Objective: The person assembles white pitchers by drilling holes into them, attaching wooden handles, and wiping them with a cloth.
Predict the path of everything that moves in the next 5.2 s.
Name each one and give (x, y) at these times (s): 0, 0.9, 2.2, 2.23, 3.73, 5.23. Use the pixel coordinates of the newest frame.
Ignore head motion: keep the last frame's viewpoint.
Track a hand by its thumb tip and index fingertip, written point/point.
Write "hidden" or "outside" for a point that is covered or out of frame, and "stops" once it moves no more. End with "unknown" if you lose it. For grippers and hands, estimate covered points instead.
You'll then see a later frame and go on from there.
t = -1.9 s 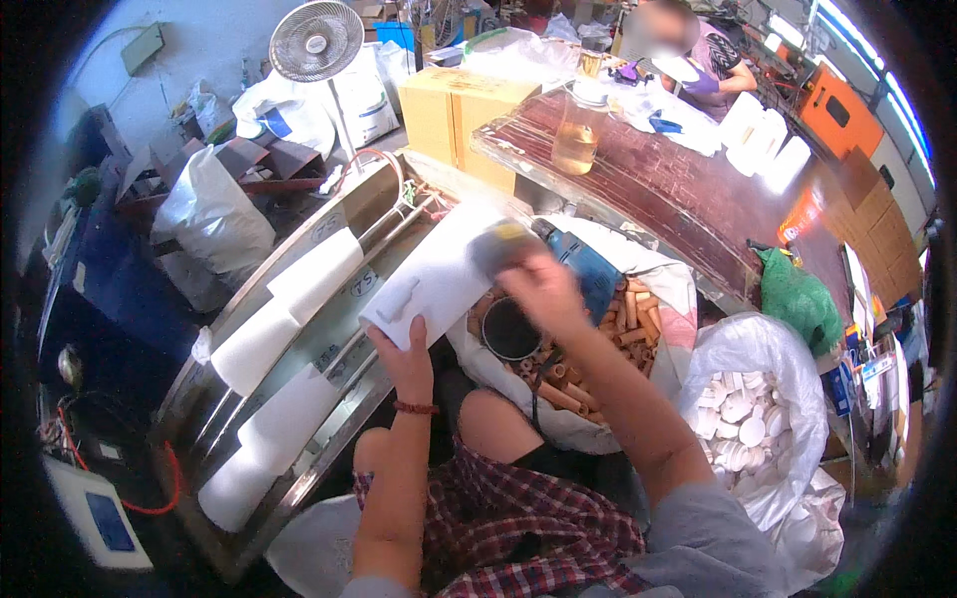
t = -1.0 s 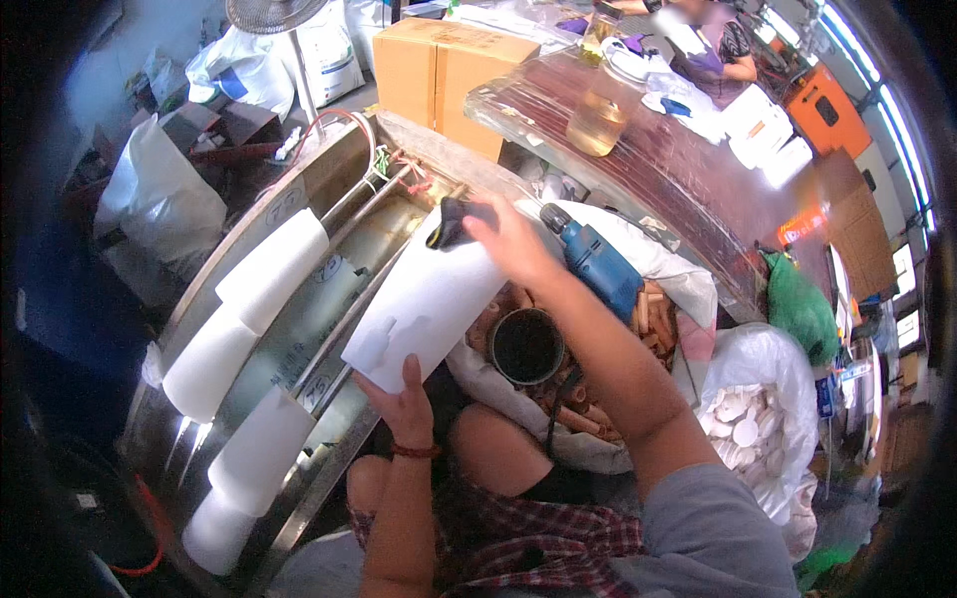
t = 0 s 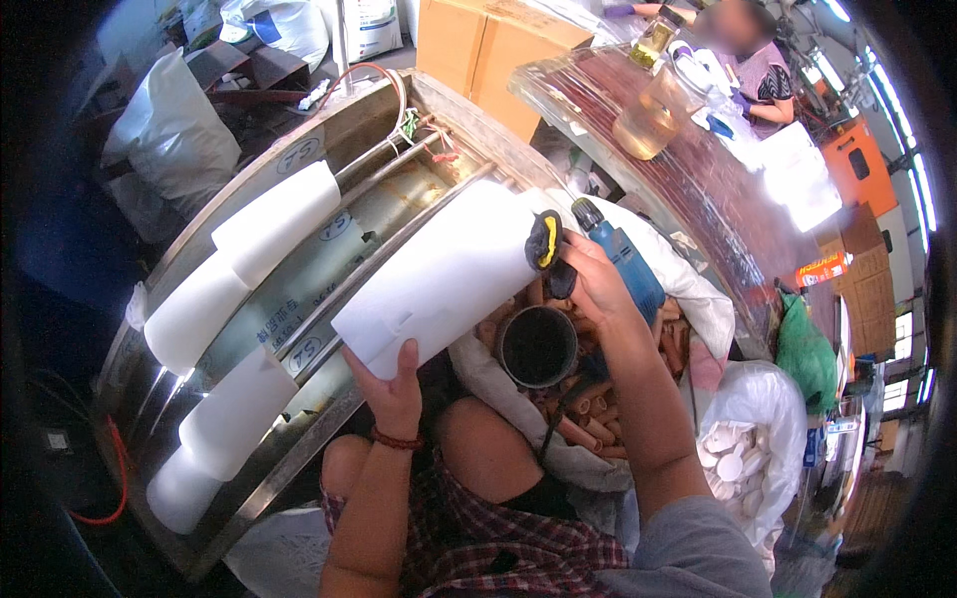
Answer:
white plastic pitcher: (440, 278) (453, 278) (431, 585) (432, 586) (443, 595) (431, 566)
yellow and black cloth: (549, 251) (685, 349) (653, 364) (654, 364) (669, 412) (669, 412)
left hand: (409, 343)/(353, 320) (398, 324)/(346, 300) outside/(324, 573) outside/(325, 573) (399, 592)/(349, 575) (351, 588)/(323, 568)
right hand: (553, 240)/(535, 224) (696, 352)/(696, 332) (647, 345)/(646, 331) (648, 344)/(646, 329) outside/(382, 583) (570, 557)/(573, 531)

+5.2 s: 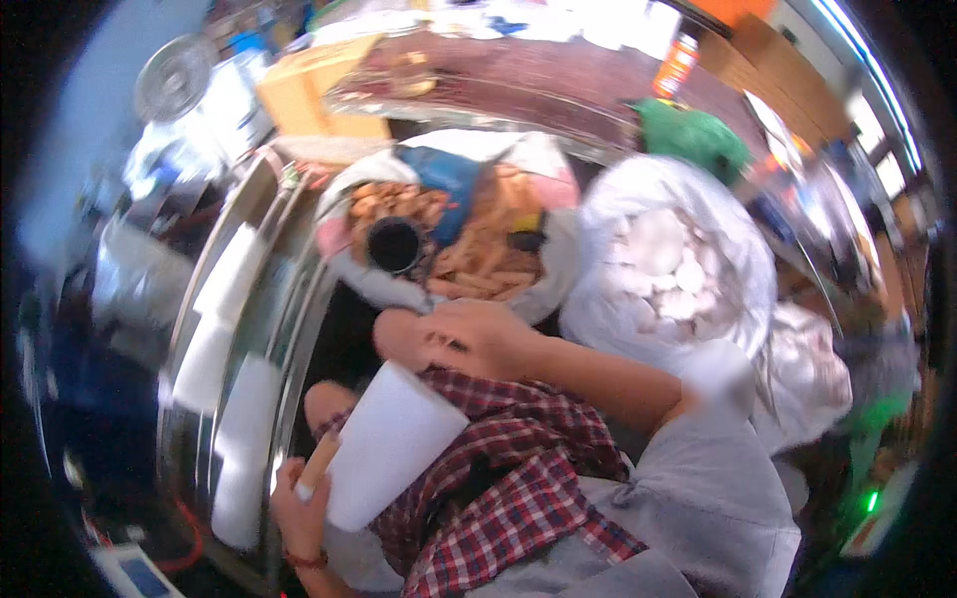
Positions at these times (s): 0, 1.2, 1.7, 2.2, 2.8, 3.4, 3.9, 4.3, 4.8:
white plastic pitcher: (389, 443) (258, 375) (253, 394) (261, 388) (256, 404) (243, 402) (373, 469) (403, 441) (403, 441)
wooden handle: (317, 460) (294, 431) (304, 441) (307, 440) (305, 453) (295, 468) hidden hidden hidden
round white plastic lid: hidden (639, 245) (293, 375) (308, 360) (312, 381) hidden hidden hidden hidden
left hand: (328, 476)/(303, 461) (277, 429)/(280, 425) (286, 436)/(287, 429) (289, 436)/(291, 427) (290, 448)/(286, 442) (292, 454)/(287, 460) (320, 465)/(323, 463) (358, 376)/(347, 363) (391, 252)/(397, 244)
right hand: (438, 356)/(429, 333) (611, 271)/(617, 238) (317, 416)/(316, 381) (307, 379)/(304, 323) (330, 382)/(300, 346) (339, 403)/(329, 377) (477, 296)/(464, 293) (476, 196)/(473, 201) (464, 182)/(456, 193)

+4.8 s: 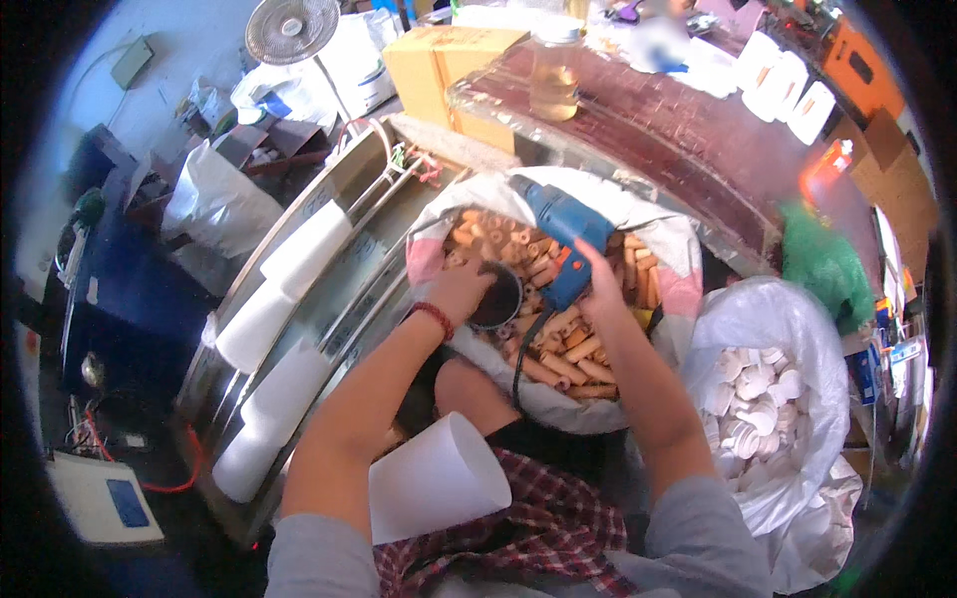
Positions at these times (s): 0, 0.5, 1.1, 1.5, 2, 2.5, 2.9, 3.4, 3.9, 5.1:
white plastic pitcher: (434, 481) (434, 481) (434, 481) (434, 481) (434, 481) (427, 494) (362, 517) (366, 513) (388, 520) (407, 550)
wooden handle: hidden (384, 451) (384, 451) (384, 451) (384, 451) (374, 460) (316, 476) (324, 463) (352, 463) (338, 523)
blue electric drill: (568, 232) (612, 289) (497, 401) (495, 398) (493, 397) (501, 394) (495, 397) (495, 402) (493, 408) (552, 364)
left hand: (476, 292)/(485, 283) (429, 313)/(424, 304) (322, 429)/(327, 422) (333, 426)/(339, 422) (337, 429)/(343, 426) (368, 479)/(364, 471) (312, 481)/(321, 484) (323, 468)/(331, 461) (350, 463)/(352, 463) (374, 532)/(358, 521)
right hand: (578, 239)/(565, 246) (630, 316)/(619, 316) (545, 400)/(534, 404) (549, 401)/(539, 403) (548, 401)/(537, 405) (554, 397)/(542, 402) (555, 397)/(542, 397) (555, 401)/(541, 399) (554, 410)/(537, 403) (605, 379)/(589, 363)

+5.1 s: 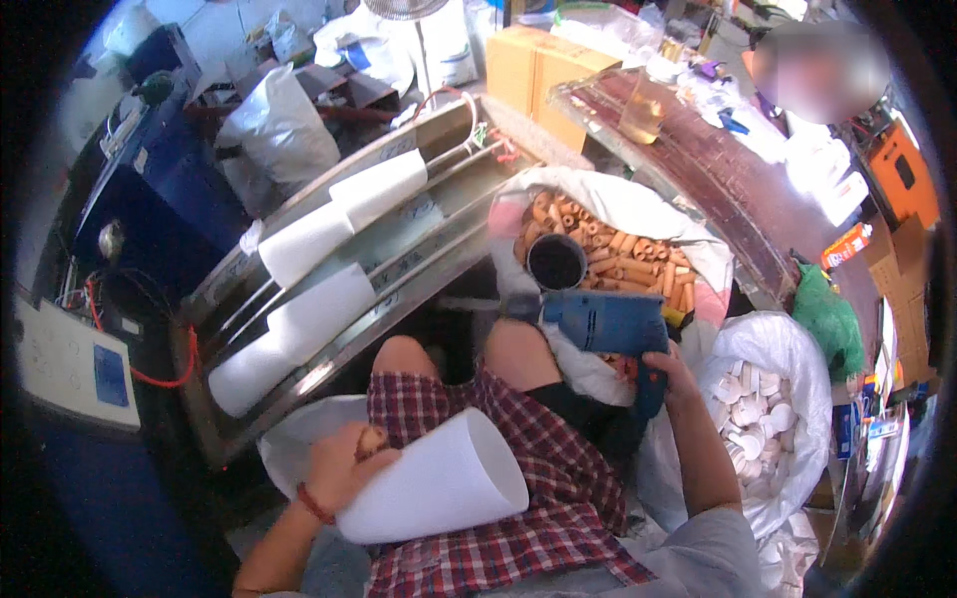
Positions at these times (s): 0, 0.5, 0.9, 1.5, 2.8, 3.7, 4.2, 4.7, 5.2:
white plastic pitcher: (437, 481) (452, 463) (434, 451) (582, 242) (797, 211) stops
wooden handle: (369, 441) (406, 454) (408, 451) (672, 217) (801, 218) stops
blue electric drill: (610, 327) (636, 223) (627, 232) stops
left hand: (400, 460)/(379, 448) (435, 475)/(407, 457) (413, 445)/(384, 412) (262, 454)/(273, 443) (151, 190)/(117, 205) (168, 219)/(133, 214) (210, 335)/(190, 321) (324, 554)/(304, 554) (340, 513)/(330, 500)
right hand: (645, 355)/(631, 342) (646, 234)/(634, 236) (536, 372)/(524, 334) (647, 216)/(643, 215) (763, 241)/(779, 220) (488, 426)/(470, 412) (469, 440)/(468, 435) (479, 435)/(479, 436) (481, 435)/(481, 438)

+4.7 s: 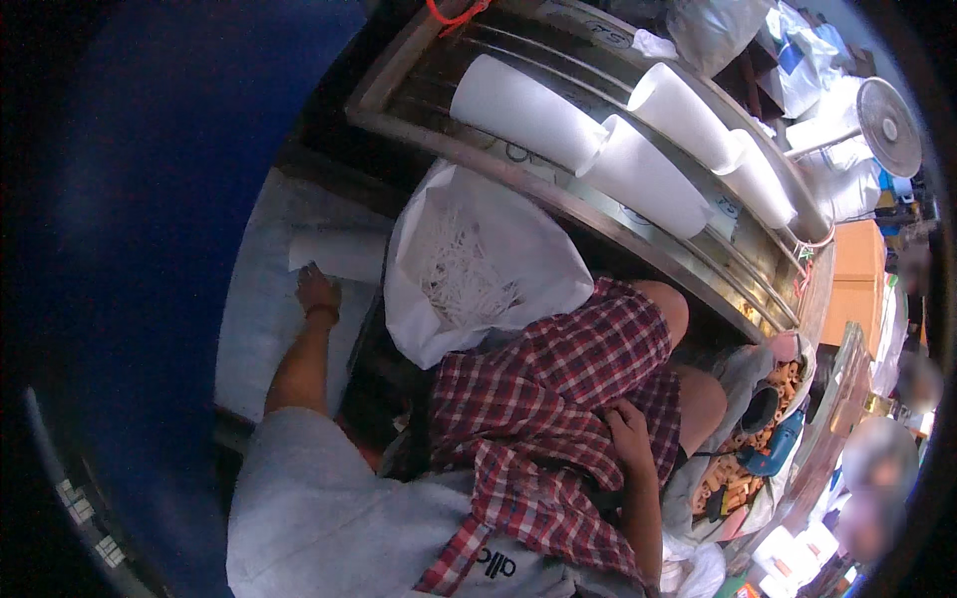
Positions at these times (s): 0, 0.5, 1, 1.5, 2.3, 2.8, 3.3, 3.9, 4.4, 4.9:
yellow and black cloth: (729, 516) (729, 516) (729, 516) (729, 516) (729, 516) (729, 516) (729, 516) (766, 510) (737, 376) (729, 396)
white plastic pitcher: (338, 251) (335, 254) (326, 243) (549, 290) (515, 311) (507, 307) (511, 310) (697, 427) (670, 443) (676, 450)
left hand: (332, 280)/(315, 259) (386, 264)/(393, 244) (332, 244)/(329, 237) (456, 286)/(439, 267) (451, 242)/(464, 247) (473, 272)/(474, 277) (525, 259)/(525, 258) (763, 353)/(709, 324) (755, 366)/(720, 354) (763, 375)/(719, 363)
right hand: (608, 413)/(602, 410) (611, 417)/(603, 415) (613, 408)/(612, 401) (616, 400)/(638, 375) (525, 382)/(525, 359) (512, 347)/(507, 321) (724, 431)/(738, 420) (753, 514)/(762, 512) (729, 398)/(766, 379) (721, 418)/(750, 394)

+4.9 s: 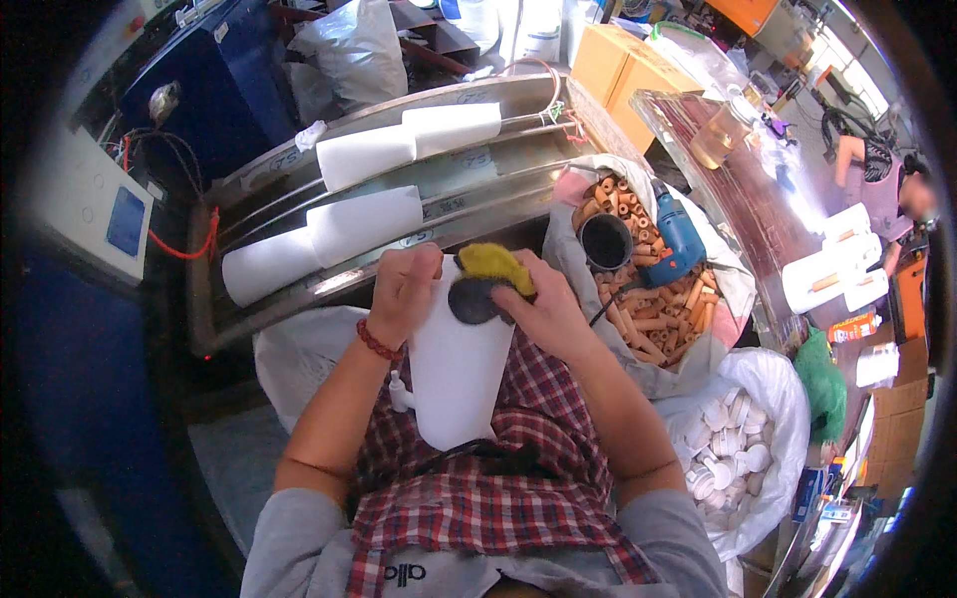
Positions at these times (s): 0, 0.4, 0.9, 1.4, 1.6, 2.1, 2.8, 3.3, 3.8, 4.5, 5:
yellow and black cloth: (487, 280) (499, 281) (493, 298) (525, 257) (482, 286) (467, 284) (526, 274) (572, 280) (563, 288) (538, 226) (294, 175)
white plastic pitcher: (456, 359) (462, 364) (459, 357) (446, 353) (452, 362) (448, 362) (448, 343) (429, 149) (528, 142) (539, 149) (519, 149)
left hand: (427, 248)/(423, 277) (461, 265)/(440, 280) (442, 267)/(428, 280) (407, 264)/(403, 281) (437, 265)/(425, 279) (445, 273)/(424, 279) (411, 268)/(385, 288) (361, 84)/(365, 100) (502, 152)/(502, 155) (498, 175)/(501, 174) (307, 192)/(289, 168)
right hand: (500, 298)/(501, 258) (500, 299)/(506, 267) (499, 309)/(493, 277) (525, 278)/(527, 240) (498, 302)/(491, 263) (488, 295)/(467, 252) (520, 288)/(517, 266) (580, 286)/(556, 274) (573, 294)/(542, 281) (525, 248)/(529, 232) (420, 237)/(426, 204)

